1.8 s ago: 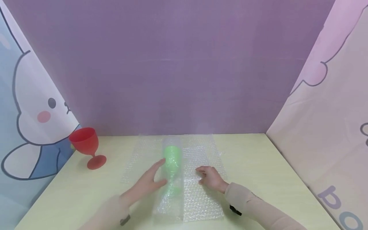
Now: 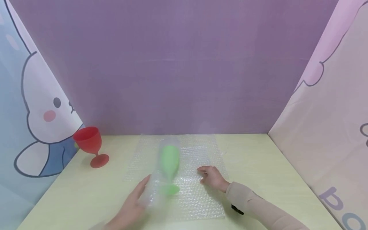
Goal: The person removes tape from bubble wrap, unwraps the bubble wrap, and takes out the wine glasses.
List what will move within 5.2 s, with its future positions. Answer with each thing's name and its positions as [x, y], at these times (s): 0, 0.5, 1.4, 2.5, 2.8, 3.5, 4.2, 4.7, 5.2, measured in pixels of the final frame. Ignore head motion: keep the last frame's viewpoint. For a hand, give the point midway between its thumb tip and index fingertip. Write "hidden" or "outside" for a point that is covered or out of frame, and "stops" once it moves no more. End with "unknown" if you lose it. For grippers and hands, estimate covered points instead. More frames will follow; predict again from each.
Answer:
clear bubble wrap sheet: [179, 182] [175, 182] [170, 181] [167, 182] stops
left hand: [146, 189] [134, 188] [119, 190] [109, 194] [107, 196] [107, 176] [158, 157] [170, 153] [173, 155]

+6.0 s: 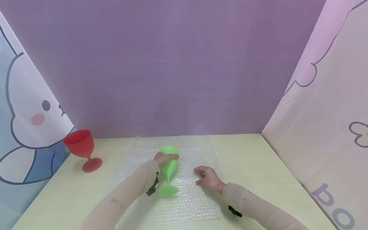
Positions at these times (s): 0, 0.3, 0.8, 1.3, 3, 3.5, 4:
green plastic wine glass: [169, 166] [168, 166] [168, 165] [163, 162] [102, 147] [84, 156] [78, 164]
left hand: [170, 156] [168, 156] [169, 154] [164, 149] [93, 138] [78, 145] [72, 153]

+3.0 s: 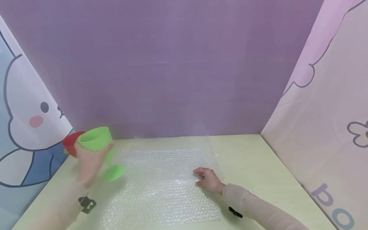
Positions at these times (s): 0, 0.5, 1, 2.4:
green plastic wine glass: [101, 149] [83, 157] [77, 165] hidden
left hand: [92, 139] [77, 147] [71, 154] unknown

